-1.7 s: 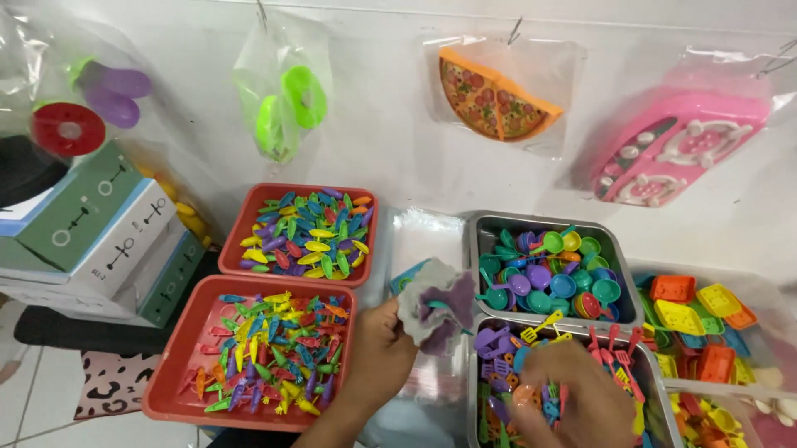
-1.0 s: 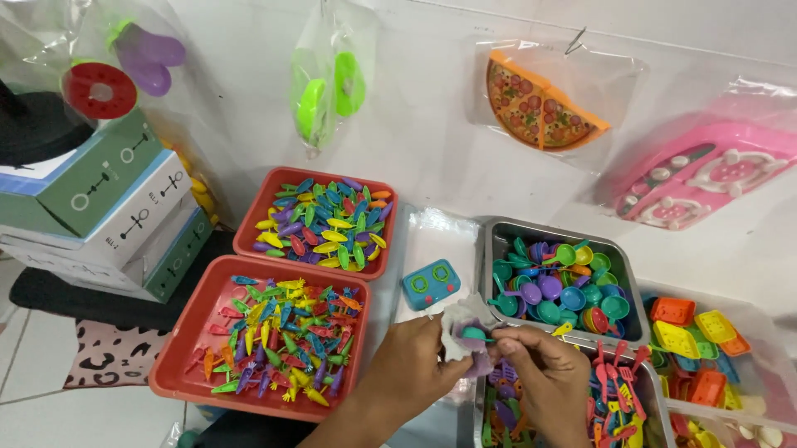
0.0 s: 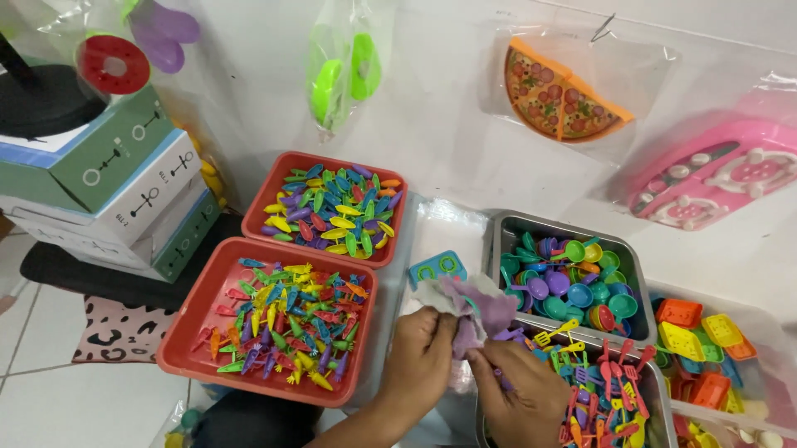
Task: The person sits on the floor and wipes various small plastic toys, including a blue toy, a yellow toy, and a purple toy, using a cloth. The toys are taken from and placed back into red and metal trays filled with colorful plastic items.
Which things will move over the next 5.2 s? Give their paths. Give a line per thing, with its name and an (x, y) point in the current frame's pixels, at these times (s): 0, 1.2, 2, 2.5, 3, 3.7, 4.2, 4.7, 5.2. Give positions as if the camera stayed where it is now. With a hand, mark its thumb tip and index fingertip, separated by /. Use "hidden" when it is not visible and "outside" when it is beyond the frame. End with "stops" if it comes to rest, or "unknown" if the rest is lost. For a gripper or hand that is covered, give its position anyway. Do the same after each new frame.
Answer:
purple and grey cloth: (467, 309) (482, 336) (477, 324) (480, 349) (484, 355) (495, 359) (401, 266) (394, 265) (431, 282)
teal toy pan: (472, 305) hidden hidden hidden hidden (503, 319) (499, 297) (443, 267) (443, 267)
left hand: (454, 320)/(463, 335) (468, 327)/(478, 303) (465, 329)/(466, 337) (474, 350)/(470, 355) (483, 347)/(467, 363) (491, 355)/(484, 365) (369, 253)/(407, 248) (376, 261)/(388, 247) (405, 277)/(424, 268)
right hand: (471, 358)/(476, 345) (497, 348)/(495, 331) (497, 355)/(506, 343) (498, 352)/(494, 328) (503, 343)/(504, 327) (521, 342)/(506, 310) (505, 299)/(510, 278) (463, 258)/(472, 239) (528, 368)/(549, 338)

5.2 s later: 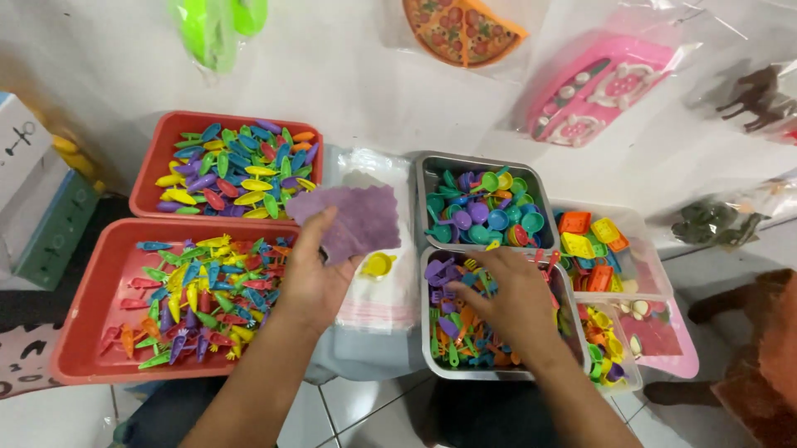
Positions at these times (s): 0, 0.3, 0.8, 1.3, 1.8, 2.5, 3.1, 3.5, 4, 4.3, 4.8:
purple and grey cloth: (352, 219) (346, 219) (335, 214) (349, 213) (387, 248) (378, 240) (390, 241) (394, 269) (382, 244) (392, 238) (406, 249)
purple toy utensil set: (440, 275) (440, 275) (445, 277) (459, 249) (450, 223) (423, 267) (426, 243) (431, 258) (424, 249) (416, 256) (424, 271)
left hand: (325, 217)/(344, 207) (312, 210)/(338, 198) (306, 204)/(333, 190) (331, 211)/(347, 201) (387, 252)/(396, 231) (376, 258)/(376, 229) (412, 247)/(404, 245) (408, 260)/(406, 259) (358, 225)/(390, 227) (392, 252)/(405, 241) (410, 261)/(409, 279)
right hand: (453, 284)/(468, 254) (448, 281)/(452, 258) (436, 287)/(436, 271) (473, 261)/(471, 244) (474, 228)/(462, 221) (449, 229)/(426, 248) (420, 259)/(442, 221) (435, 266)/(439, 250) (439, 247)/(446, 245) (421, 259)/(436, 247) (421, 257)/(423, 253)

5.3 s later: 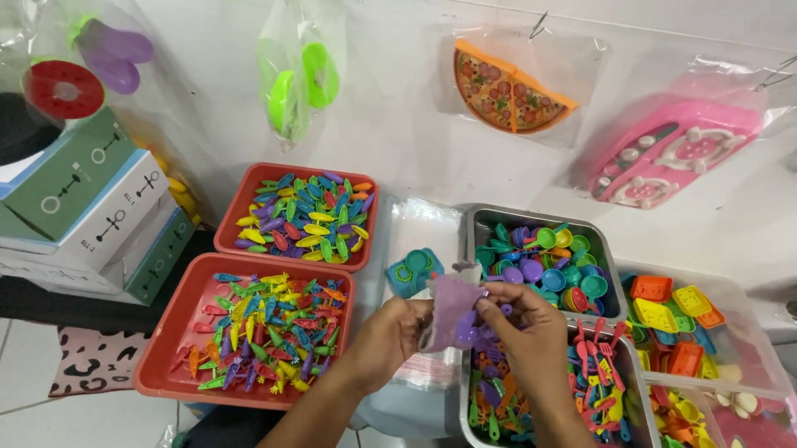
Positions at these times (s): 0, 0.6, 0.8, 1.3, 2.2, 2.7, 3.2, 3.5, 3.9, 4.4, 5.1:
purple and grey cloth: (451, 310) (458, 329) (459, 326) (459, 320) (464, 327) (465, 333) (467, 337) (459, 333) (438, 308) (455, 290) (433, 288)
purple toy utensil set: (478, 324) (466, 354) (480, 359) (471, 359) (463, 375) (484, 380) (501, 360) (489, 356) (479, 320) (500, 287) (456, 318)
left hand: (419, 306)/(461, 306) (453, 334)/(448, 339) (448, 340)/(447, 348) (450, 336)/(451, 333) (458, 337)/(460, 337) (450, 345)/(457, 338) (461, 348)/(449, 354) (459, 330)/(448, 338) (432, 298)/(439, 305) (446, 307)/(451, 316) (436, 305)/(442, 296)
right hand: (481, 308)/(482, 288) (486, 317)/(482, 305) (481, 327)/(475, 315) (474, 330)/(465, 312) (487, 349)/(476, 327) (494, 334)/(488, 318) (498, 321)/(487, 305) (498, 317)/(492, 307) (501, 313)/(493, 317) (510, 287)/(502, 289) (473, 312)/(465, 309)

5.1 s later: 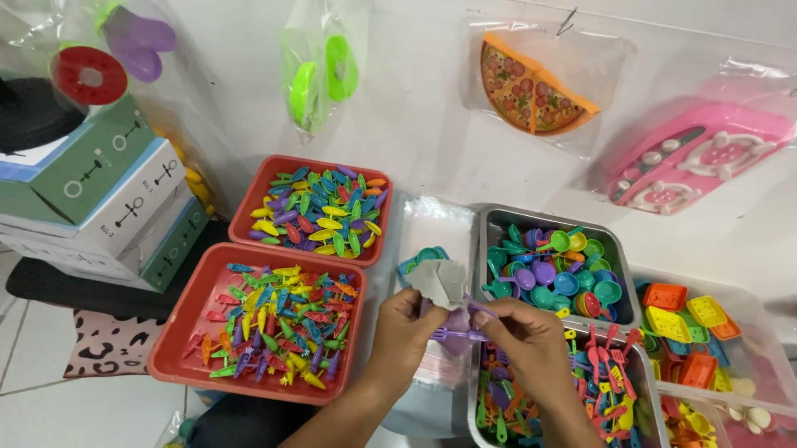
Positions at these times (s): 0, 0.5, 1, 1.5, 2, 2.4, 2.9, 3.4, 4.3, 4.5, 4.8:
purple and grey cloth: (442, 294) (449, 293) (441, 292) (447, 295) (449, 308) (449, 303) (441, 294) (473, 335) (458, 306) (465, 313) (484, 329)
purple toy utensil set: (464, 325) (465, 325) (463, 326) (494, 291) (482, 285) (482, 285) (473, 283) (501, 348) (518, 318) (535, 321) (515, 325)
left hand: (445, 311)/(452, 302) (446, 315)/(452, 306) (439, 312)/(440, 315) (434, 301)/(449, 299) (450, 312)/(457, 309) (449, 304)/(454, 311) (448, 308)/(452, 312) (471, 350)/(471, 345) (423, 294)/(451, 286) (423, 300)/(452, 289) (457, 327)/(474, 330)
right hand: (482, 320)/(475, 317) (479, 324)/(474, 321) (476, 330)/(471, 324) (517, 305)/(511, 298) (484, 330)/(485, 305) (483, 328)/(479, 314) (504, 321)/(531, 310) (509, 332)/(497, 308) (553, 293)/(549, 287) (569, 293)/(564, 287) (542, 297)/(541, 293)

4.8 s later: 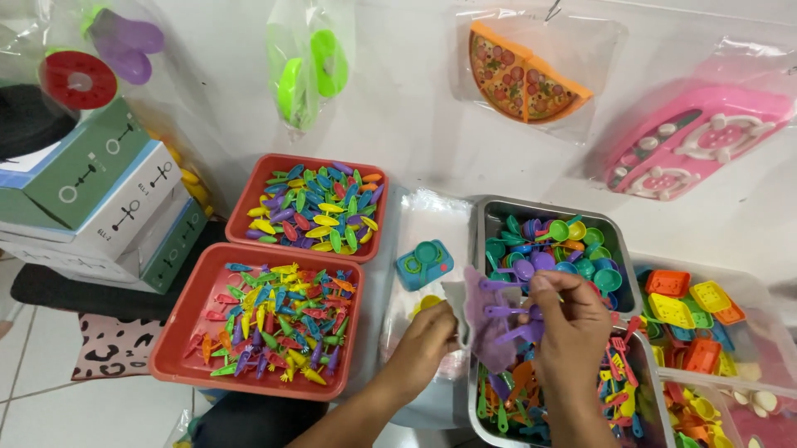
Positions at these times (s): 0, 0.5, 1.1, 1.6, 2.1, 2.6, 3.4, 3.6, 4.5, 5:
purple and grey cloth: (482, 317) (457, 313) (460, 321) (450, 311) (356, 247) (444, 348) (539, 271) (544, 271) (474, 304) (485, 325)
purple toy utensil set: (514, 312) (495, 301) (497, 310) (514, 290) (460, 295) (451, 288) (439, 279) stops
left hand: (454, 317)/(472, 319) (464, 320)/(465, 309) (471, 321)/(471, 307) (456, 315)/(450, 302) (300, 226)/(353, 216) (422, 351)/(435, 324) (294, 192)/(313, 181) (303, 181)/(303, 174) (449, 312)/(456, 297) (462, 325)/(470, 312)
right hand: (539, 284)/(538, 280) (498, 309)/(498, 297) (494, 318)/(491, 312) (527, 292)/(533, 283) (461, 294)/(459, 285) (459, 353)/(449, 301) (542, 277)/(539, 268) (550, 279)/(539, 271) (526, 293)/(477, 287) (490, 338)/(480, 295)

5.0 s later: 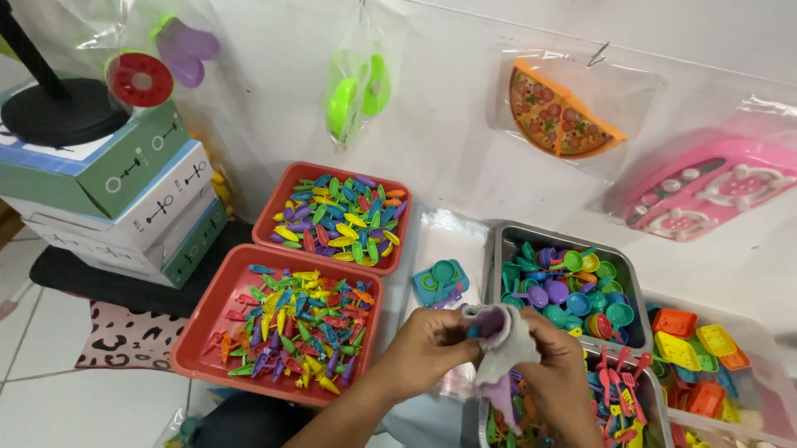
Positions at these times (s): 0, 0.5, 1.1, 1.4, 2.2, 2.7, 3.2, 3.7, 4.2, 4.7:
purple and grey cloth: (501, 352) (494, 361) (495, 339) (492, 342) (488, 346) (545, 318) (518, 320) (497, 339) (510, 329) (528, 324)
small blue oblong toy: (473, 331) (472, 335) (482, 326) hidden hidden (497, 329) (468, 290) (503, 300) (499, 307) (507, 306)
left hand: (480, 350)/(489, 338) (478, 356)/(491, 339) (467, 330)/(481, 346) (464, 320)/(492, 323) (477, 329)/(480, 355) (484, 326)/(498, 327) (465, 311)/(464, 297) (464, 335)/(493, 316) (445, 318)/(499, 310) (447, 313)/(495, 309)
right hand: (504, 365)/(498, 322) (493, 356)/(492, 321) (500, 338)/(499, 318) (502, 339)/(496, 307) (499, 344)/(492, 314) (547, 320)/(551, 300) (511, 336)/(511, 318) (504, 341)/(510, 310) (518, 330)/(517, 305) (525, 338)/(522, 321)

